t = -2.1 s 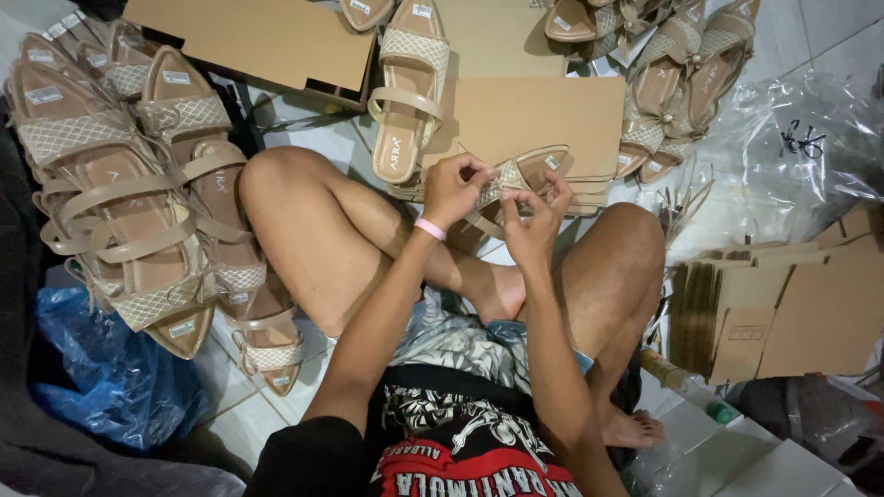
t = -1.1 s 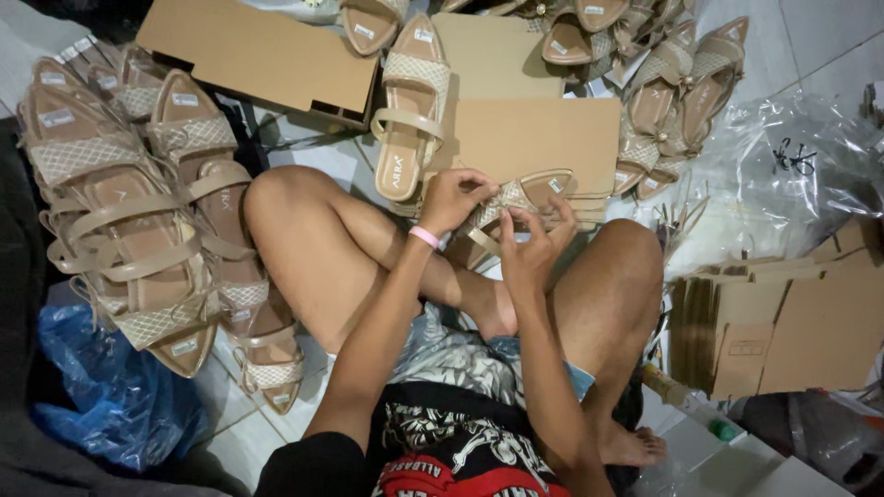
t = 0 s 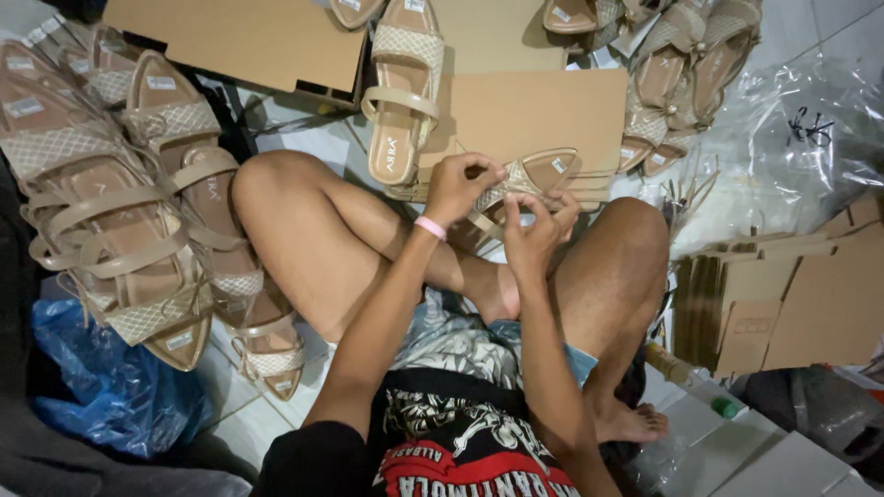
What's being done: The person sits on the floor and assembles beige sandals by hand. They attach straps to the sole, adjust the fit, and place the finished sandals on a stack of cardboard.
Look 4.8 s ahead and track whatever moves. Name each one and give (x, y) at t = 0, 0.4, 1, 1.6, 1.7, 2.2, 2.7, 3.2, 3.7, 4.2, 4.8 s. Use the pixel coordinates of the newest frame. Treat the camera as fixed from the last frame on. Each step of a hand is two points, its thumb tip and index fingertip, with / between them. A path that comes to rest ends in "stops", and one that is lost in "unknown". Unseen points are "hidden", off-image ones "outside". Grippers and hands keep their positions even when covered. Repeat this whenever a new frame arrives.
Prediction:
left hand: (505, 171)/(501, 164) (498, 168)/(492, 172) (495, 170)/(491, 165) (491, 183)/(488, 170) (491, 184)/(489, 175) (503, 188)/(503, 182) (494, 191)/(496, 187) (503, 187)/(502, 182) (495, 193)/(500, 184) (497, 185)/(496, 180) (495, 186)/(496, 180)
right hand: (506, 200)/(516, 202) (506, 201)/(514, 204) (506, 205)/(517, 204) (539, 193)/(538, 180) (535, 192)/(538, 183) (542, 199)/(538, 196) (545, 199)/(540, 194) (525, 200)/(529, 187) (521, 195)/(526, 188) (519, 197)/(526, 188) (525, 215)/(541, 179)

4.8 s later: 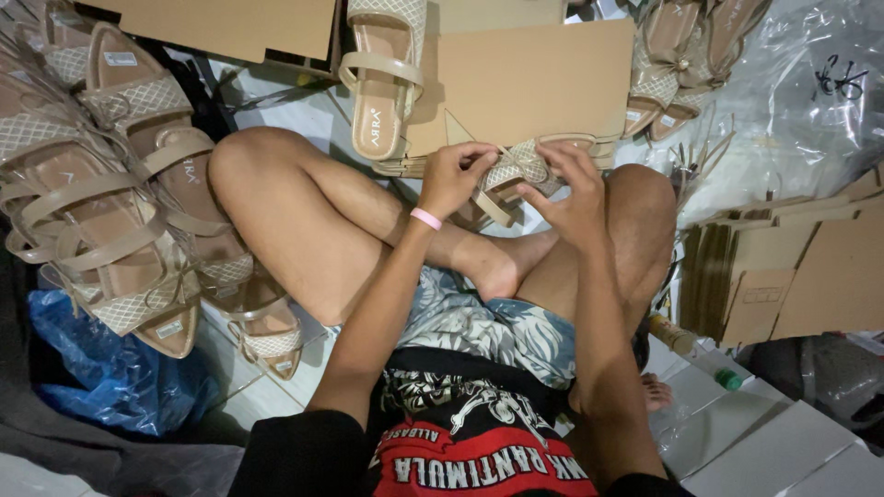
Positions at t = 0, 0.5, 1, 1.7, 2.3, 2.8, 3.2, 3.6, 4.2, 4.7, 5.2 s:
beige sandal with woven strap: (517, 170) (521, 169) (523, 174) (521, 181) (517, 200) (484, 215) (482, 211) (476, 219) (480, 230) (482, 238) (482, 238)
left hand: (492, 155)/(494, 149) (500, 170)/(491, 146) (503, 196)/(492, 152) (472, 189)/(482, 166) (480, 230)/(480, 200) (463, 204)/(461, 190) (472, 200)/(464, 187) (463, 188)/(467, 187) (472, 201)/(467, 192) (470, 204)/(469, 197) (465, 200)/(463, 187)
right hand: (523, 186)/(539, 147) (550, 177)/(554, 170) (557, 181)/(552, 177) (551, 183)/(560, 168) (540, 186)/(543, 172) (512, 192)/(510, 179) (510, 193)/(509, 179) (501, 205)/(496, 181) (490, 213)/(492, 193) (491, 209)/(496, 197) (496, 213)/(503, 192)

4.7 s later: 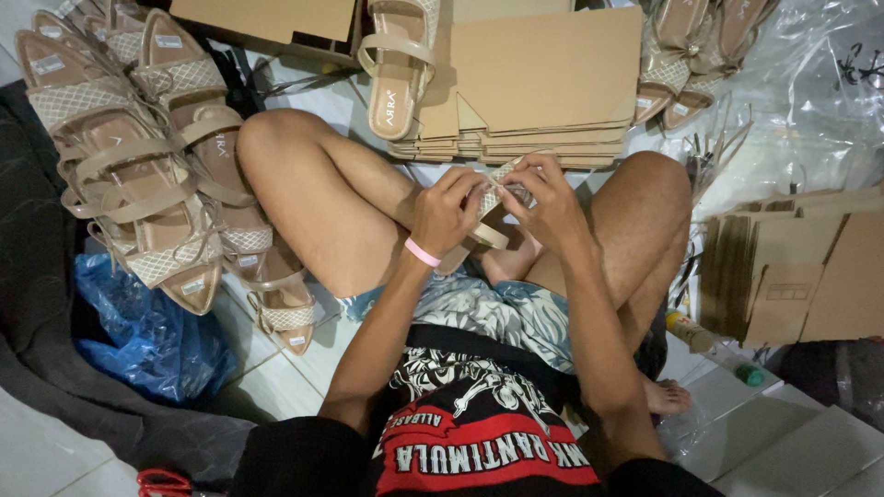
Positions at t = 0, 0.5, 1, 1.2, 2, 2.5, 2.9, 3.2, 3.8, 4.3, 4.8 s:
beige sandal with woven strap: (489, 207) (490, 209) (493, 211) (496, 208) (503, 211) (362, 225) (288, 313) (304, 303) stops
beige sandal with woven strap: (398, 44) (398, 44) (398, 44) (398, 44) (398, 44) (398, 44) (398, 44) (400, 38) (479, 134) (492, 134) (486, 136)
left hand: (482, 187)/(481, 179) (478, 184)/(476, 171) (481, 193)/(482, 188) (479, 189)/(481, 183) (423, 115)/(393, 90) (411, 243)/(378, 206) (335, 316)/(301, 305) (346, 358)/(317, 362) (468, 188)/(472, 154) (441, 170)/(453, 148) (448, 167)/(450, 149)
right hand: (502, 193)/(508, 180) (507, 198)/(515, 176) (526, 191)/(524, 172) (541, 178)/(531, 165) (548, 206)/(555, 162) (417, 167)/(395, 141) (445, 102)/(450, 63) (427, 64)/(430, 21) (695, 181)/(702, 176) (716, 157)/(710, 163) (738, 157)/(745, 158)

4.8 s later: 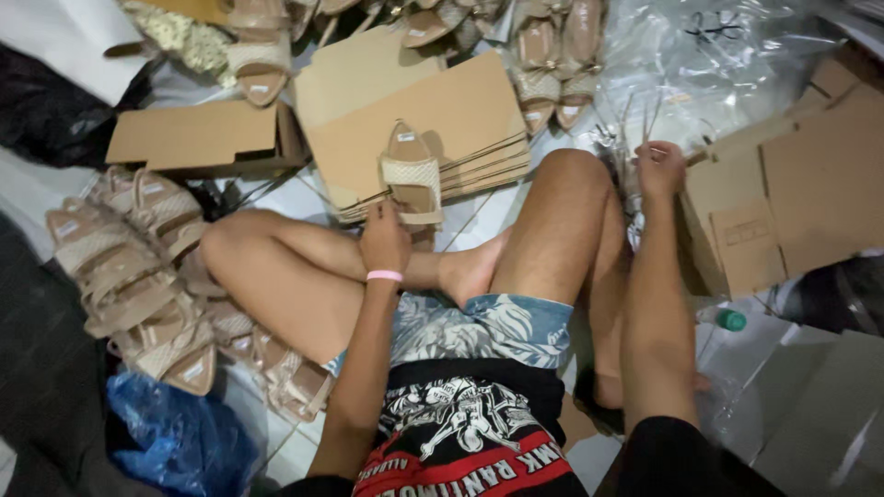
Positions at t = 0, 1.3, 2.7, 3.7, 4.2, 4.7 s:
beige sandal with woven strap: (412, 182) (401, 172) (401, 172) (412, 171) (411, 162) (384, 209)
thin beige lace strip: (645, 133) (450, 217) (471, 273) (442, 194) (433, 193) (425, 193)
left hand: (397, 219)/(394, 204) (430, 200)/(436, 201) (448, 272)/(457, 259) (449, 193)/(439, 189) (433, 177)/(429, 172) (407, 213)/(414, 212)
right hand: (639, 128)/(648, 126) (494, 246)/(489, 246) (485, 274)/(475, 287) (566, 185)/(569, 181) (460, 174)/(460, 168) (430, 200)/(429, 197)

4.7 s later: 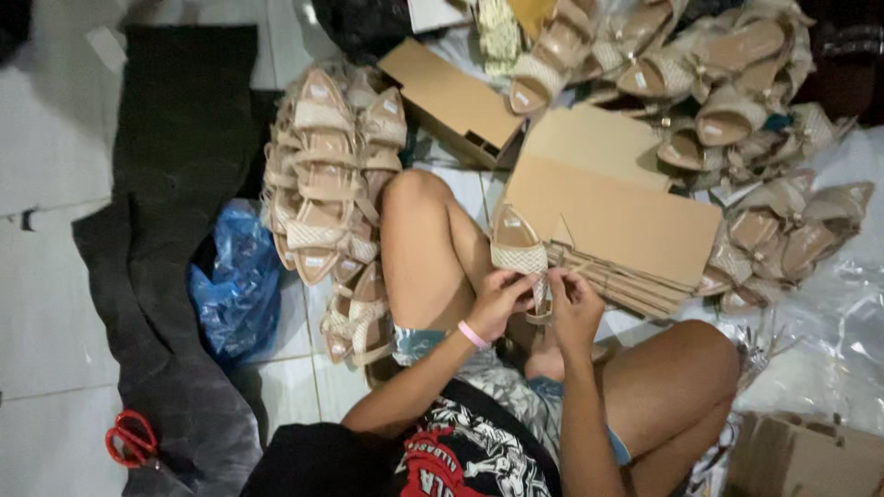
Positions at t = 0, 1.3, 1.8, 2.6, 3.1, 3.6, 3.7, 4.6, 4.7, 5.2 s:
beige sandal with woven strap: (521, 258) (545, 254) (538, 256) (543, 258) (540, 259) (537, 259) (536, 259) (522, 270) stops
thin beige lace strip: (557, 271) (589, 260) (587, 261) (594, 261) (590, 266) (589, 267) (588, 267) (571, 288) stops
left hand: (532, 275)/(537, 278) (559, 275)/(564, 265) (553, 277)/(559, 272) (557, 281)/(561, 272) (555, 278)/(559, 271) (555, 275)/(559, 268) (552, 273)/(557, 267) (528, 289)/(535, 289) (528, 291)/(536, 289) (533, 296)/(537, 294)
right hand: (556, 279)/(556, 275) (576, 268)/(577, 267) (570, 269)/(573, 265) (576, 269)/(575, 268) (574, 272)/(575, 269) (568, 273)/(570, 270) (569, 273)/(570, 269) (554, 290)/(554, 290) stops

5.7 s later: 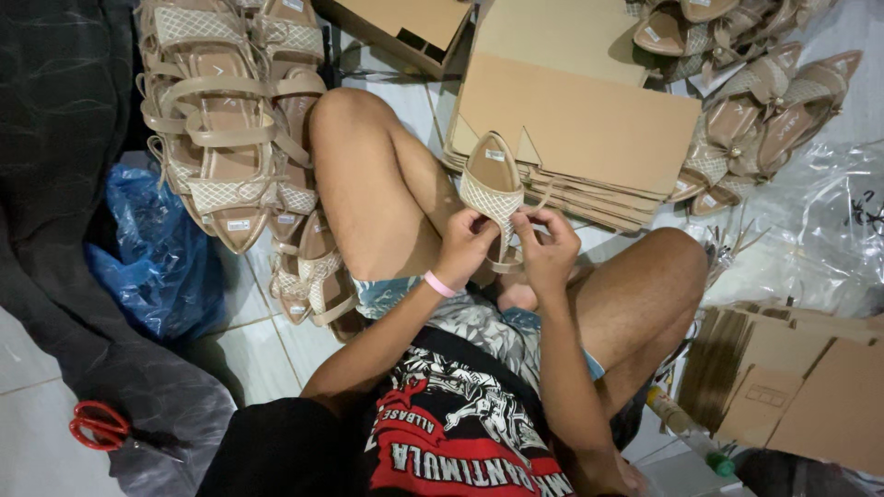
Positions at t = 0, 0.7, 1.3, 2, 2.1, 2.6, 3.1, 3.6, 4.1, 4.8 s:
beige sandal with woven strap: (492, 197) (483, 210) (489, 213) (491, 215) (493, 214) (490, 212) (493, 210) (479, 211) stops
thin beige lace strip: (537, 206) (526, 212) (527, 213) (528, 214) (528, 213) (531, 211) (536, 212) (520, 203) (510, 204) (508, 200)
left hand: (501, 220)/(506, 214) (495, 237)/(498, 228) (498, 237)/(503, 228) (498, 234)/(506, 230) (498, 232)/(508, 230) (497, 225)/(505, 224) (499, 224)/(509, 226) (492, 222)/(499, 220) (470, 222)/(483, 213) (481, 219)/(494, 215)
right hand: (518, 214)/(522, 210) (513, 224)/(514, 225) (514, 226)/(515, 229) (517, 229)/(518, 231) (517, 231)/(516, 232) (517, 227)/(519, 228) (515, 229)/(515, 231) (509, 217)/(508, 215) (497, 219)/(498, 220) (502, 217)/(500, 214)

